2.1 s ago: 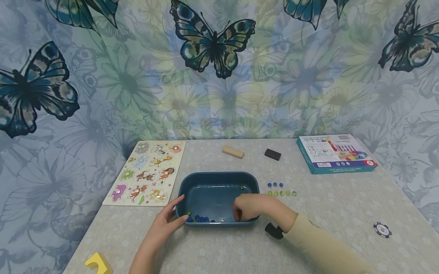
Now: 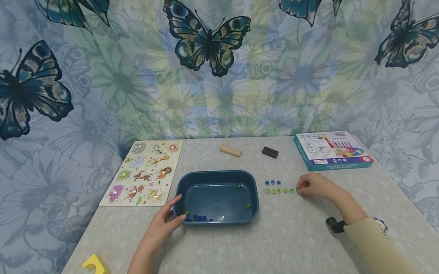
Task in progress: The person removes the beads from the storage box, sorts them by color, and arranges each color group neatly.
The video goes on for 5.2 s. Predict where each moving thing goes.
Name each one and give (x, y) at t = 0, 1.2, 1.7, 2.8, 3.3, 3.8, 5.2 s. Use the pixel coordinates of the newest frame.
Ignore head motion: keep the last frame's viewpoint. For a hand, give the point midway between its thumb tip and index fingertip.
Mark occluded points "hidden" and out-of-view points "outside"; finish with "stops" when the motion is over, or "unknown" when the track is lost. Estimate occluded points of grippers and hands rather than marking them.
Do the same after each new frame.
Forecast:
green glass bead: (248, 206) (248, 206) hidden hidden hidden hidden (306, 191)
right hand: (292, 191) (238, 193) (237, 202) (240, 216) (225, 215) (211, 220) (301, 191)

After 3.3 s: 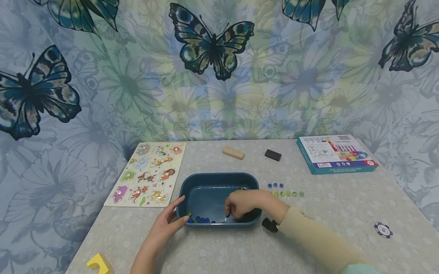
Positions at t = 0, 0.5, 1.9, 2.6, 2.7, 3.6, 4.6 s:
blue glass bead: (213, 222) (213, 222) (213, 222) (213, 222) (213, 222) (213, 222) (232, 200)
right hand: (227, 217) (214, 221) (304, 194) (301, 190) (296, 186) (212, 218) (228, 201)

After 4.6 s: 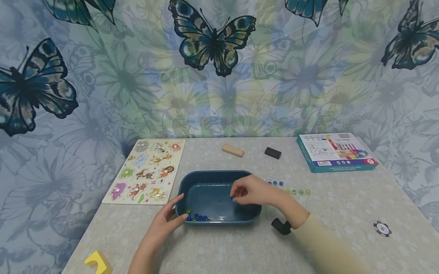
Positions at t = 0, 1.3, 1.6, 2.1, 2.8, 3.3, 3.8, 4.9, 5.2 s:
blue glass bead: (233, 199) (287, 184) stops
green glass bead: (241, 186) (241, 186) (241, 186) (241, 186) hidden hidden hidden (265, 185) (308, 185)
right hand: (227, 199) (282, 184) (281, 184) (275, 175) (233, 185) (234, 186) (233, 189) (259, 185) (302, 186)

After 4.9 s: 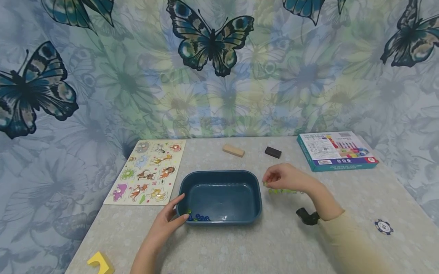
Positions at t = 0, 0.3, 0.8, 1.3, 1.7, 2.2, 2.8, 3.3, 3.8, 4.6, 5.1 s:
green glass bead: (265, 184) (308, 184) (315, 190) stops
green glass bead: hidden hidden hidden hidden hidden hidden hidden hidden hidden (258, 189) (318, 190)
right hand: (259, 185) (302, 185) (309, 191) (295, 180) (245, 192) (232, 213) (224, 218) (208, 220) (203, 221) (253, 190) (311, 191)

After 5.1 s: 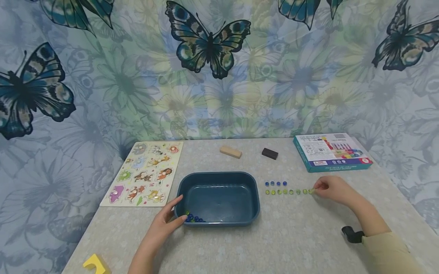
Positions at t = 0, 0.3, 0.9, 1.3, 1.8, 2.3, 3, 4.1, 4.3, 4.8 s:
blue glass bead: (200, 220) (200, 220) (200, 220) (200, 220) (200, 220) (200, 220) hidden (259, 175) (279, 173) (290, 183)
right hand: (307, 191) (311, 193) (306, 187) (271, 186) (227, 200) (205, 218) (197, 222) (253, 175) (272, 174) (284, 184)

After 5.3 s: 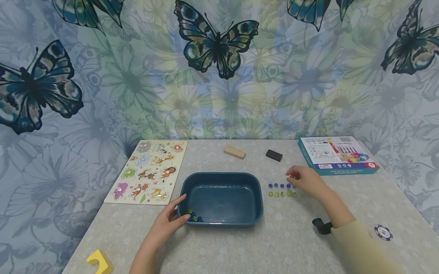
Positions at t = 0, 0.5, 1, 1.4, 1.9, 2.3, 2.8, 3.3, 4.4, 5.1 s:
blue glass bead: (200, 219) (200, 219) (200, 219) (200, 219) (207, 208) (213, 199) (246, 182) (285, 178) (301, 186) hidden
right hand: (281, 178) (234, 198) (208, 217) (198, 219) (195, 220) (207, 199) (240, 183) (279, 179) (294, 187) (259, 187)

